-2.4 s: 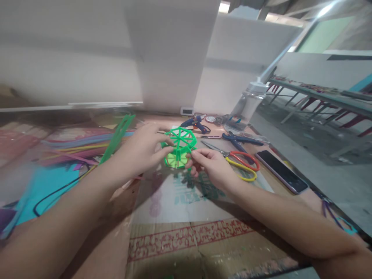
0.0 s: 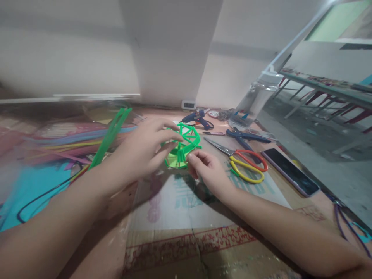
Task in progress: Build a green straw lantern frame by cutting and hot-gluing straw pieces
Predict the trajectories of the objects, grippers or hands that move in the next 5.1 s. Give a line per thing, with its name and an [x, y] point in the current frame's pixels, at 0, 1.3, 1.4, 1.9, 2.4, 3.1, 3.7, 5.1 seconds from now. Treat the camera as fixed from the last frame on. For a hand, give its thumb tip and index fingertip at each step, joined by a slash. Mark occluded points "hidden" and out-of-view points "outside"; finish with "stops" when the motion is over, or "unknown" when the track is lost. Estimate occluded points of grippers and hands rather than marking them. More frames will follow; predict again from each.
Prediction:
left hand: [173, 144]/[181, 144] [178, 150]/[182, 153] [178, 150]/[182, 154] [173, 150]/[180, 149] [169, 130]/[160, 139] [172, 163]/[178, 141] [189, 168]/[188, 144] [188, 155]/[188, 146]
right hand: [185, 153]/[189, 164] [183, 155]/[188, 163] [182, 157]/[186, 163] [184, 154]/[189, 166] [204, 140]/[205, 142] [202, 148]/[200, 131] [192, 157]/[189, 160] [194, 156]/[191, 160]

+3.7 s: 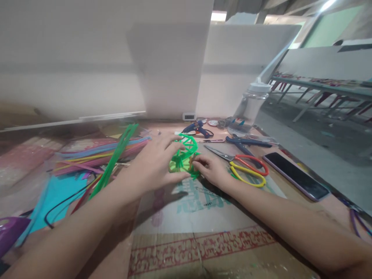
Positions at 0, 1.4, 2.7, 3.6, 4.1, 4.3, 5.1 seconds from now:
small metal tweezers: [214, 141] [214, 141] [214, 141] [214, 141] [214, 141] [214, 141] [206, 141]
left hand: [187, 173]/[185, 151] [186, 161]/[186, 152] [163, 139]/[159, 143] [167, 144]/[165, 147] [158, 141]/[165, 142] [161, 142]/[163, 144] [172, 154]/[181, 151]
right hand: [191, 163]/[189, 167] [193, 162]/[191, 166] [193, 162]/[192, 166] [205, 145]/[209, 158] [214, 140]/[213, 140] [222, 144]/[221, 145] [210, 143]/[209, 144]

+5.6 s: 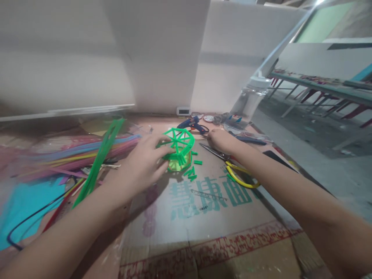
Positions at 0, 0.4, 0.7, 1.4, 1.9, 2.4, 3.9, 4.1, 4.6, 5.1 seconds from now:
small metal tweezers: [205, 135] [210, 147] [198, 162] [198, 163] [196, 163] [206, 145] hidden hidden hidden hidden
left hand: [167, 157]/[173, 153] [170, 158]/[176, 155] [172, 158]/[176, 154] [172, 157]/[176, 153] [173, 158]/[175, 153] [161, 150]/[172, 148] [166, 152]/[176, 149] [165, 152]/[175, 149] [166, 151]/[175, 150] [162, 151]/[173, 149]
right hand: [207, 138]/[208, 136] [214, 147]/[204, 154] [199, 161]/[194, 175] [197, 163]/[192, 175] [196, 163]/[192, 174] [208, 150]/[203, 145] [176, 163]/[175, 149] [180, 161]/[180, 148] [178, 162]/[177, 150] [186, 155]/[184, 142]

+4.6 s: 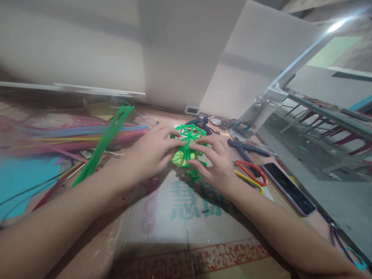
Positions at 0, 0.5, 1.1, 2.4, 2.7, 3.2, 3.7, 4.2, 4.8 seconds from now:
left hand: [176, 147]/[185, 147] [172, 146]/[183, 146] [175, 143]/[178, 138] [177, 163]/[184, 150] [184, 167]/[188, 154] [185, 166]/[183, 153] [185, 165]/[184, 153] [184, 167]/[182, 154] [183, 157]/[186, 152]
right hand: [188, 160]/[189, 148] [199, 154]/[200, 141] [213, 137]/[214, 144] [193, 167]/[191, 156] [190, 168]/[191, 155] [189, 168]/[189, 158] [190, 167]/[189, 160] [201, 163]/[201, 166] [196, 154]/[194, 167]

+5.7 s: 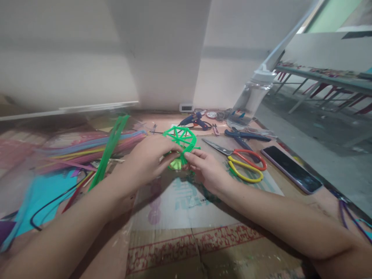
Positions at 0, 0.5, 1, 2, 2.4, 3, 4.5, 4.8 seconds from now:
green straw lantern frame: [180, 146] [180, 147] [181, 147] [180, 146] [179, 150] [178, 152] stops
left hand: [179, 153]/[180, 154] [179, 153]/[181, 155] [174, 149]/[178, 150] [178, 151]/[176, 156] [178, 152]/[175, 160] [180, 157]/[172, 165] stops
right hand: [183, 154]/[185, 159] [185, 152]/[185, 160] [200, 146]/[203, 156] [180, 157]/[182, 161] [180, 161]/[180, 161] [179, 165]/[180, 164] [179, 166]/[180, 167] [180, 165]/[180, 167]

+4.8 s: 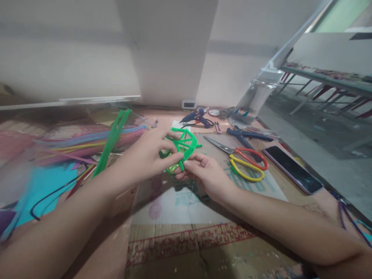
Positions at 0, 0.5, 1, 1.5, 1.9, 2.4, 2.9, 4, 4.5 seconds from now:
green straw lantern frame: [180, 150] [181, 150] [180, 145] [179, 143] [178, 143] [180, 142] stops
blue hot glue gun: [194, 116] [194, 116] [194, 116] [194, 116] [194, 116] [194, 116] [194, 116] [216, 150] [217, 152]
left hand: [183, 154]/[174, 164] [184, 155]/[174, 163] [178, 147]/[173, 152] [170, 138]/[171, 139] [170, 148]/[172, 147] stops
right hand: [183, 161]/[182, 164] [180, 164]/[180, 161] [193, 146]/[194, 156] [200, 168]/[198, 169] [212, 150]/[210, 153] [211, 136]/[215, 141] [196, 126]/[199, 122] [206, 161]/[211, 154] [206, 160]/[211, 156]

